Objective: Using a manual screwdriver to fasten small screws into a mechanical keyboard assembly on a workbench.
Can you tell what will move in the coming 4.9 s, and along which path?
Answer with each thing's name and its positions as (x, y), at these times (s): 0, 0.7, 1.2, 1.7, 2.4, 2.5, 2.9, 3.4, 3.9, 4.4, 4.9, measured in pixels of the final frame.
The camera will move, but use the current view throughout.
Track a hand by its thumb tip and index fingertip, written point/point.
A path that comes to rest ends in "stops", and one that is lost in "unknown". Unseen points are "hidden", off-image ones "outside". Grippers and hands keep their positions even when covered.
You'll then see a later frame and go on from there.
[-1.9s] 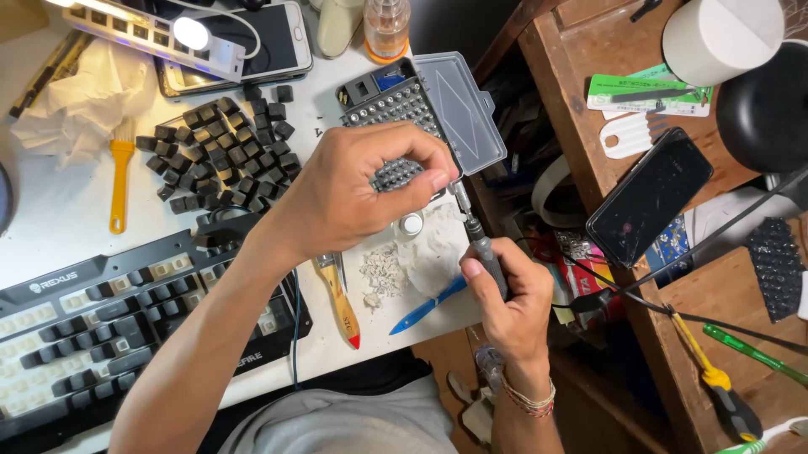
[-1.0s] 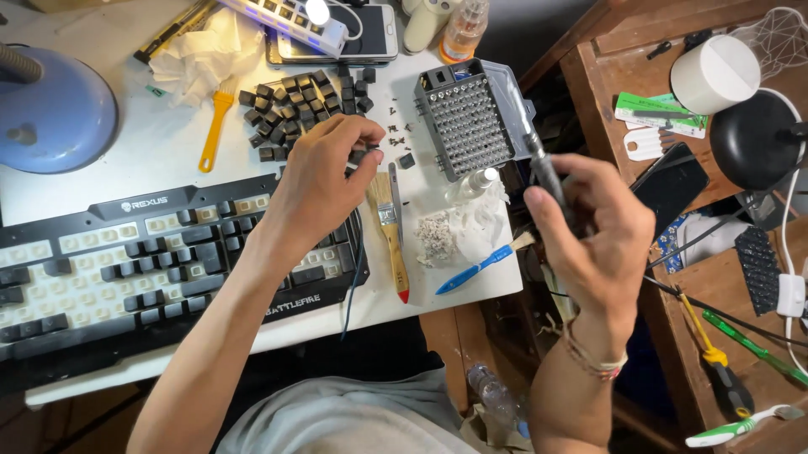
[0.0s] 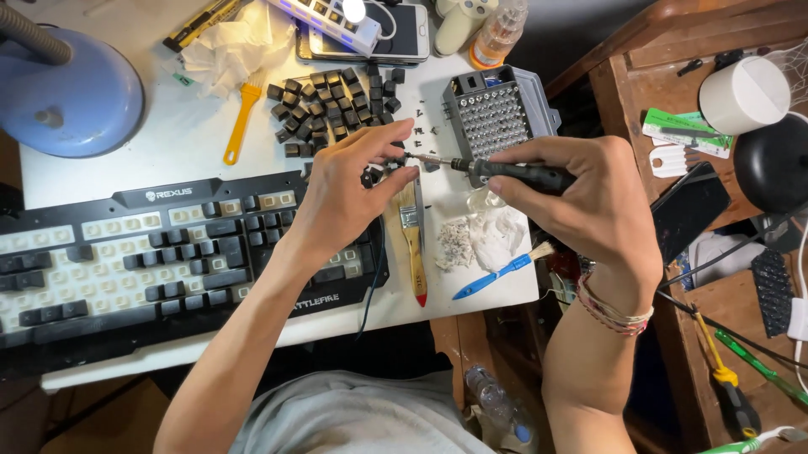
gray precision screwdriver: (490, 169) (452, 228) (338, 189) (324, 192) (341, 233) (339, 236) (343, 243) (346, 249) (334, 261) (360, 219) (306, 175)
small black screw: (408, 154) hidden hidden hidden (254, 198) (259, 198) (264, 202) (270, 200) (276, 206) (272, 204) (251, 193)
left hand: (414, 173)/(410, 119) (341, 174)/(351, 167) (265, 153)/(278, 155) (263, 185)/(254, 152) (226, 197)/(230, 175) (234, 201)/(241, 176) (246, 200)/(256, 190) (261, 203)/(264, 188) (261, 208)/(258, 194) (273, 219)/(225, 174) (273, 221)/(236, 188)
right hand: (490, 180)/(492, 170) (450, 240)/(450, 224) (338, 195)/(339, 185) (329, 200)/(332, 190) (350, 243)/(349, 230) (349, 249)/(349, 233) (354, 258)/(354, 241) (362, 266)/(361, 249) (343, 272)/(349, 251) (365, 228)/(377, 213) (302, 169)/(310, 160)

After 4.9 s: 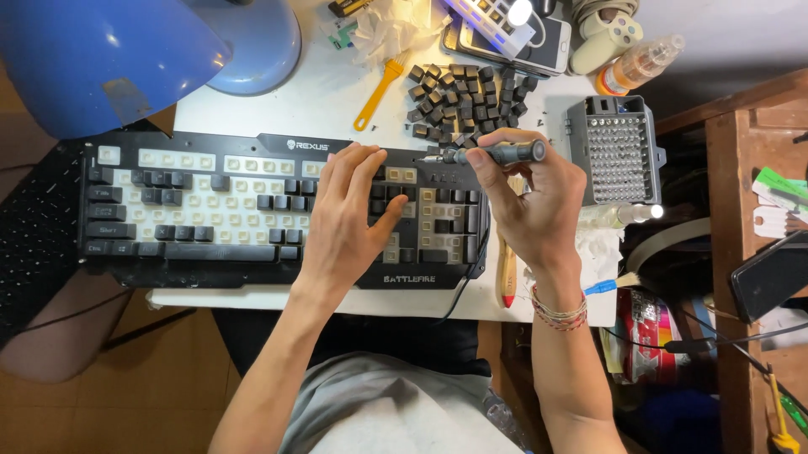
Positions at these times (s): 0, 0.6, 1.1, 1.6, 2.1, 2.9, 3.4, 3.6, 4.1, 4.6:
gray precision screwdriver: (475, 155) (460, 149) (447, 137) (455, 136) (450, 116) (483, 135) (502, 150) (506, 153) (511, 165) (510, 155)
small black screw: hidden hidden hidden (388, 122) (388, 122) (402, 129) (416, 150) (418, 159) (422, 177) (431, 177)
left hand: (403, 193)/(384, 154) (400, 193)/(380, 150) (400, 193)/(378, 148) (399, 194)/(377, 153) (349, 155)/(356, 108) (402, 151)/(393, 128) (408, 160)/(410, 156) (407, 167)/(412, 161) (416, 183)/(418, 178) (423, 194)/(408, 155)
right hand: (475, 148)/(483, 142) (454, 138)/(461, 134) (438, 137)/(448, 111) (453, 132)/(498, 95) (449, 115)/(496, 111) (503, 127)/(564, 139) (528, 143)/(595, 154) (535, 147)/(602, 152) (537, 150)/(601, 147) (510, 151)/(607, 115)

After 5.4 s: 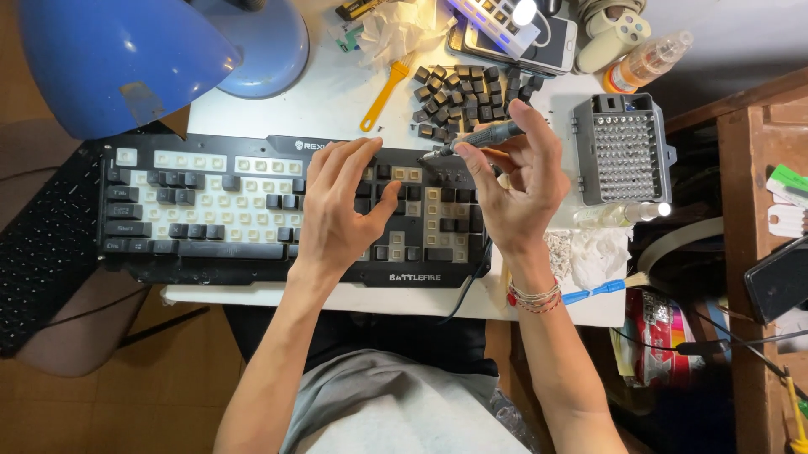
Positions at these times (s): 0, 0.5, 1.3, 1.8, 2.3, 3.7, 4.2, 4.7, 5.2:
gray precision screwdriver: (470, 140) (444, 130) (439, 139) (456, 134) (439, 149) (426, 158) stops
left hand: (395, 178)/(380, 143) (395, 179)/(378, 142) (396, 182)/(381, 141) (397, 182)/(380, 146) (395, 185)/(380, 147) (395, 184)/(379, 148) (394, 186)/(378, 149) (411, 193)/(389, 147) (442, 210)/(402, 153)
right hand: (462, 148)/(518, 109) (432, 136)/(456, 94) (428, 136)/(436, 103) (460, 133)/(484, 89) (459, 149)/(473, 153) (446, 139)/(463, 167) (423, 145)/(459, 149) (425, 142)/(459, 148) (462, 111)/(474, 158)

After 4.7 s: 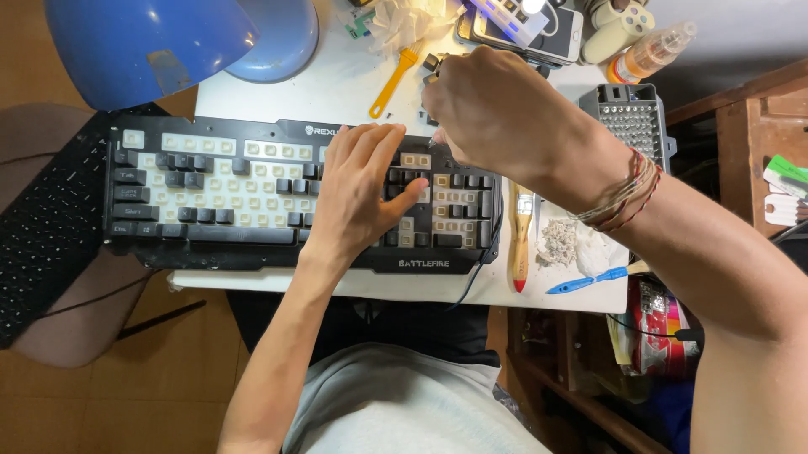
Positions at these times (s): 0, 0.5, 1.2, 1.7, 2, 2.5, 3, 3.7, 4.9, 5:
left hand: (422, 177)/(402, 131) (453, 194)/(413, 138) (450, 195)/(413, 134) stops
right hand: (437, 126)/(472, 131) (477, 93)/(489, 140) (465, 129)/(491, 140) (442, 129)/(456, 142) (460, 143)/(468, 150) (456, 130)/(471, 152) (455, 128)/(481, 160) (461, 162)/(431, 152) (464, 126)/(489, 166) (462, 132)/(488, 158)

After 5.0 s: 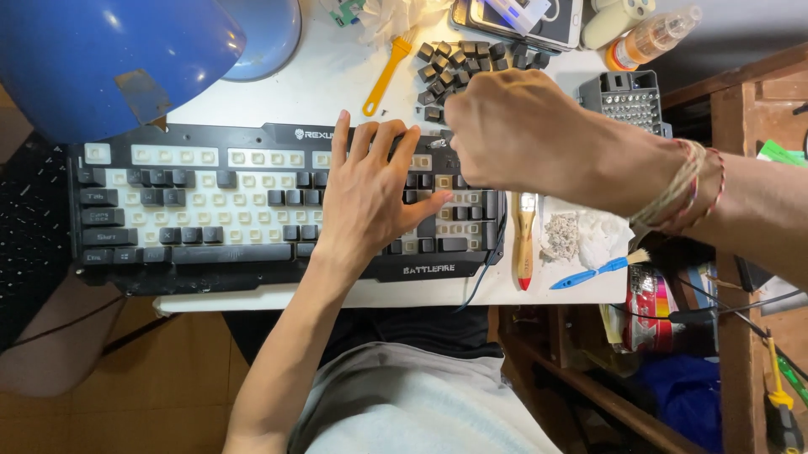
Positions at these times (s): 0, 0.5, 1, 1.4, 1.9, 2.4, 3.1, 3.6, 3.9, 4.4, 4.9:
left hand: (450, 193)/(414, 132) (448, 193)/(413, 132) (452, 190)/(414, 130) (447, 192)/(413, 132) (449, 189)/(415, 131) (433, 175)/(443, 112) (407, 146)/(414, 143) (415, 116)/(416, 116) (426, 118)/(430, 115) (425, 123)/(418, 131) (444, 151)/(438, 116)
right hand: (467, 127)/(497, 156) (487, 118)/(509, 162) (452, 132)/(515, 133) (477, 124)/(512, 169) (475, 130)/(507, 140) (466, 141)/(504, 187) (380, 89)/(403, 59) (362, 69)/(392, 45) (383, 72)/(414, 48) (416, 65)/(425, 42) (477, 129)/(503, 130)

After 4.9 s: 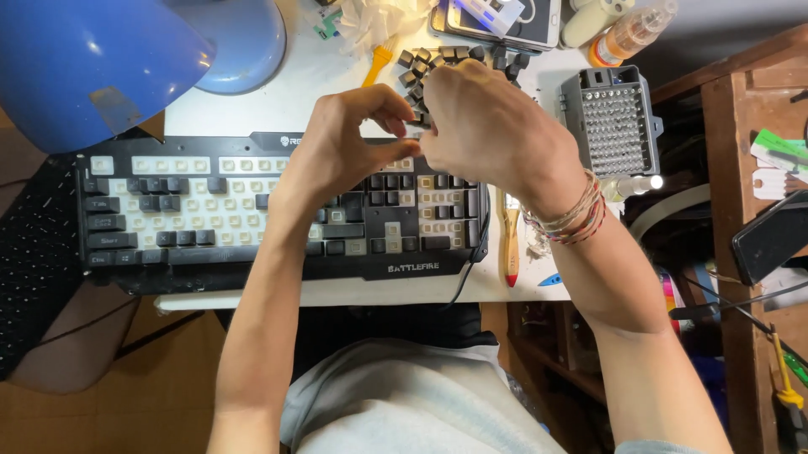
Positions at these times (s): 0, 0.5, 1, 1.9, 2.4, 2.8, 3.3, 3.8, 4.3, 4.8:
gray precision screwdriver: hidden (441, 137) (481, 154) (476, 104) (483, 111) (484, 123) (476, 131) (458, 112) (461, 112) (465, 153)
small black screw: hidden hidden hidden hidden hidden hidden hidden (388, 118) (407, 108) (431, 94)
left hand: (418, 155)/(410, 122) (409, 155)/(413, 145) (393, 136)/(404, 144) (412, 117)/(405, 124) (406, 140)/(403, 144) (407, 144)/(402, 157) (403, 150)/(413, 160) (360, 121)/(367, 105) (396, 118)/(400, 117) (422, 106)/(433, 97)
right hand: (446, 133)/(463, 133) (479, 132)/(444, 136) (489, 162)/(484, 150) (451, 122)/(469, 147) (465, 143)/(479, 144) (463, 147)/(483, 155) (448, 156)/(475, 163) (444, 143)/(462, 150) (444, 134)/(463, 149) (461, 162)/(481, 198)

